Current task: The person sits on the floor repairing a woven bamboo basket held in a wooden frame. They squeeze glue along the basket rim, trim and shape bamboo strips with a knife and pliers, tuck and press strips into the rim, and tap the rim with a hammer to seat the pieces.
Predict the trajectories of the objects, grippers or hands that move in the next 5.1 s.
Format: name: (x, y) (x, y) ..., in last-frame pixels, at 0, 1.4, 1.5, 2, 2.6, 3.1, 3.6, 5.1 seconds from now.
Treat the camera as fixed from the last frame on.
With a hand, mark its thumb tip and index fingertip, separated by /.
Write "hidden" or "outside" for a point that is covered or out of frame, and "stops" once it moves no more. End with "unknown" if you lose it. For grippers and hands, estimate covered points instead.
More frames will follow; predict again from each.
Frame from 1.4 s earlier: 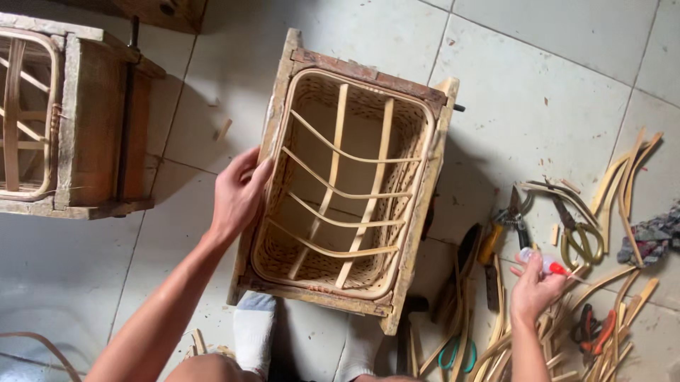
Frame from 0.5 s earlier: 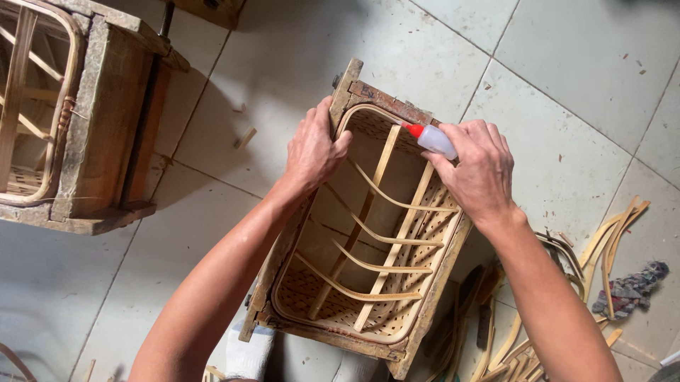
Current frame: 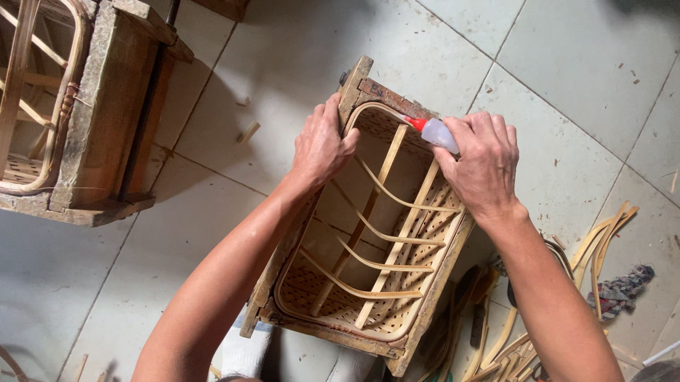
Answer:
small glue bottle with red cap: (437, 133) (458, 154) (466, 158) (484, 167) (493, 177) (488, 231) (459, 248) (454, 256)
left hand: (353, 132)/(336, 94) (342, 136)/(327, 97) (341, 135)/(327, 96) (342, 134)/(325, 89) (338, 136)/(319, 87) (339, 132)/(317, 83) (311, 206)/(298, 169) (294, 246)/(285, 209)
right hand: (436, 149)/(445, 124) (454, 165)/(465, 146) (461, 171)/(472, 152) (478, 176)/(490, 159) (494, 187)/(503, 170) (477, 246)/(482, 241) (464, 249)/(447, 250) (460, 257)/(444, 258)

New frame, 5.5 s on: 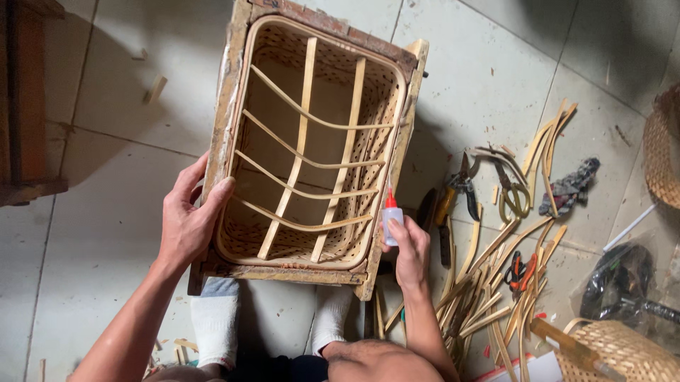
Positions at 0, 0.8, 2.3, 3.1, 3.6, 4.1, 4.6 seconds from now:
woven bamboo basket in wooden frame: (310, 143) (313, 145) (313, 150) (324, 138) (327, 139) (336, 135) (346, 129)
small glue bottle with red cap: (392, 222) (383, 252) (379, 280) (390, 262) (392, 260) (379, 255) (365, 248)
left hand: (228, 185)/(212, 152) (227, 184)/(207, 152) (272, 275)/(271, 237) (244, 239)/(219, 191) (244, 244)/(220, 196) (256, 244)/(232, 193) (264, 239)/(240, 191)
right hand: (394, 219)/(383, 218) (384, 256)/(374, 255) (380, 280)/(371, 282) (390, 273)/(397, 248) (396, 271)/(398, 246) (385, 266)/(385, 243) (372, 259)/(370, 234)

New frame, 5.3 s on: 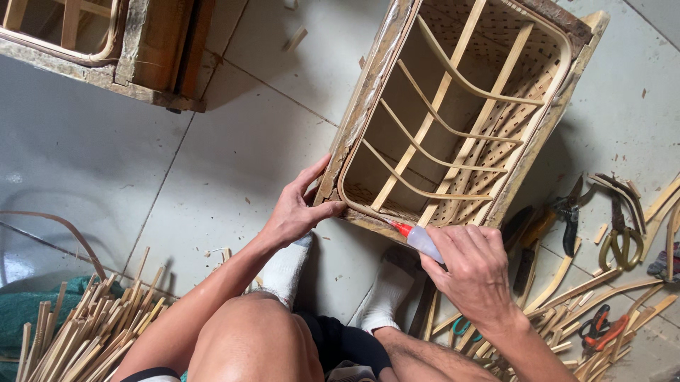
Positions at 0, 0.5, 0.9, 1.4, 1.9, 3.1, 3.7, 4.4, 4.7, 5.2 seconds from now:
woven bamboo basket in wooden frame: (455, 111) (457, 109) (458, 108) (459, 110) (457, 111) (450, 114) (447, 118) (441, 126) (440, 127) (434, 132)
small glue bottle with red cap: (421, 240) (412, 235) (415, 235) (435, 241) (397, 138) (404, 92) (393, 87) (413, 41) (411, 39) (425, 8)
left hand: (342, 207)/(330, 155) (346, 205)/(335, 154) (345, 204)/(337, 154) (338, 203)/(334, 159) (337, 187)/(333, 158) (337, 190)/(332, 160) (333, 193)/(331, 164) (327, 201)/(325, 173) (326, 204)/(324, 176) (322, 206)/(320, 177)
right hand: (423, 254)/(430, 228) (414, 249)/(421, 222) (413, 249)/(423, 222) (433, 257)/(440, 228) (416, 126)/(399, 112) (427, 72)/(405, 66) (411, 73)/(397, 59) (433, 20)/(420, 14) (431, 15)/(417, 9) outside

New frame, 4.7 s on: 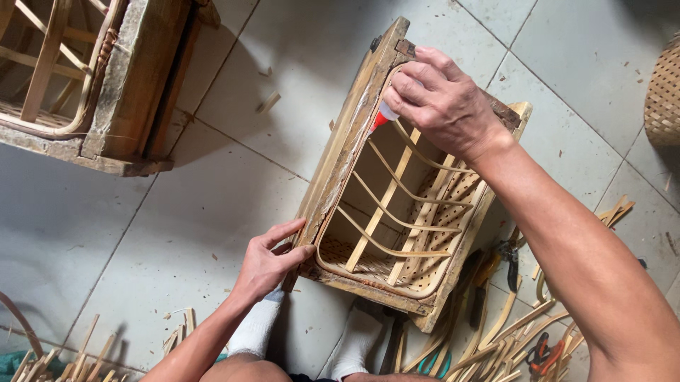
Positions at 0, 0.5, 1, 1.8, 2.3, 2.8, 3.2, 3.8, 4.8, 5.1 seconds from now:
woven bamboo basket in wooden frame: (409, 177) (404, 182) (398, 183) (392, 183) (389, 182) (388, 182) (387, 182) (385, 180) (373, 178) (375, 176)
small glue bottle with red cap: (387, 111) (398, 86) (403, 68) (465, 96) (449, 88) (465, 100) (475, 107) (490, 119) (463, 210) (466, 194)
left hand: (308, 249)/(303, 220) (304, 251)/(300, 221) (301, 253)/(298, 223) (293, 252)/(291, 222) (292, 249)/(288, 219) (292, 249)/(286, 219) (288, 248)/(283, 218) (283, 248)/(278, 219) (260, 245)/(263, 228) (263, 243)/(265, 227)
right hand: (403, 94)/(392, 89) (412, 68)/(410, 66) (417, 53)/(416, 47) (461, 107)/(471, 87) (455, 100)/(460, 82) (470, 110)/(476, 97) (482, 117)/(487, 104) (497, 128)/(503, 112) (468, 211)/(454, 211) (475, 193)/(456, 197)

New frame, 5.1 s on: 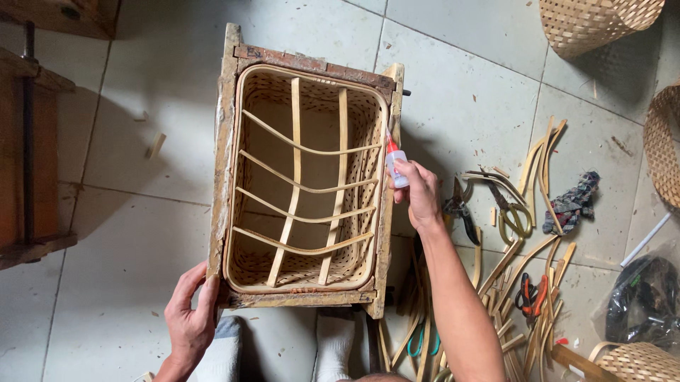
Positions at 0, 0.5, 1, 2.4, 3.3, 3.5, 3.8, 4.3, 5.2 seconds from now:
woven bamboo basket in wooden frame: (307, 178) (307, 174) (307, 169) (310, 170) (314, 174) (316, 173) (319, 171) (325, 162) (326, 154)
small glue bottle with red cap: (396, 166) (393, 217) (391, 215) (385, 304) (387, 292) (389, 293) (374, 292) (360, 287) (338, 281)
left hand: (213, 280)/(212, 263) (211, 278)/(212, 262) (211, 273)/(212, 258) (214, 270)/(213, 255) (245, 293)/(218, 251) (246, 293)/(219, 251) (248, 291)/(220, 250) (256, 287)/(223, 246) (260, 283)/(226, 241)
right hand: (401, 162)/(390, 171) (398, 216)/(386, 219) (398, 212)/(386, 219) (385, 303)/(380, 303) (396, 300)/(395, 276) (396, 302)/(396, 278) (384, 300)/(382, 277) (369, 295)/(366, 272) (351, 288)/(348, 263)

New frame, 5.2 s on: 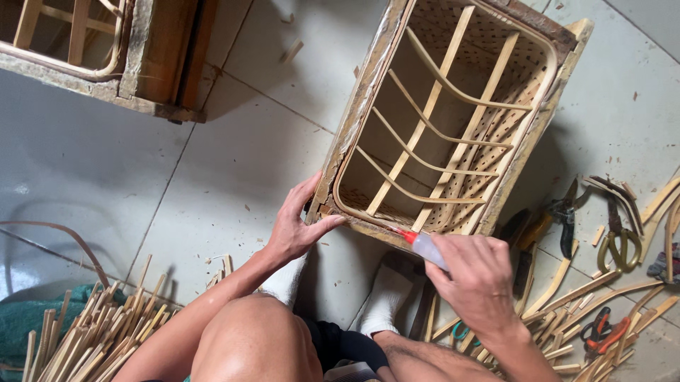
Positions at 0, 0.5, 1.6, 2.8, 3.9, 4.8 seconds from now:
woven bamboo basket in wooden frame: (443, 117) (418, 130) (416, 157) (403, 85) (391, 105) (410, 104)
small glue bottle with red cap: (426, 247) (561, 169) (554, 151) stops
dark-bladed knife: (513, 228) (513, 228) (513, 228) (513, 228) (511, 238) (470, 267)
left hand: (340, 222)/(320, 172) (271, 94)/(295, 107) outside/(387, 2) (308, 201)/(299, 173) (360, 237)/(364, 199) (393, 228)/(411, 204)
right hand: (430, 260)/(438, 234) (542, 162)/(552, 161) (548, 112)/(511, 118) (396, 242)/(400, 238) (484, 243)/(491, 247) (460, 299)/(478, 252)

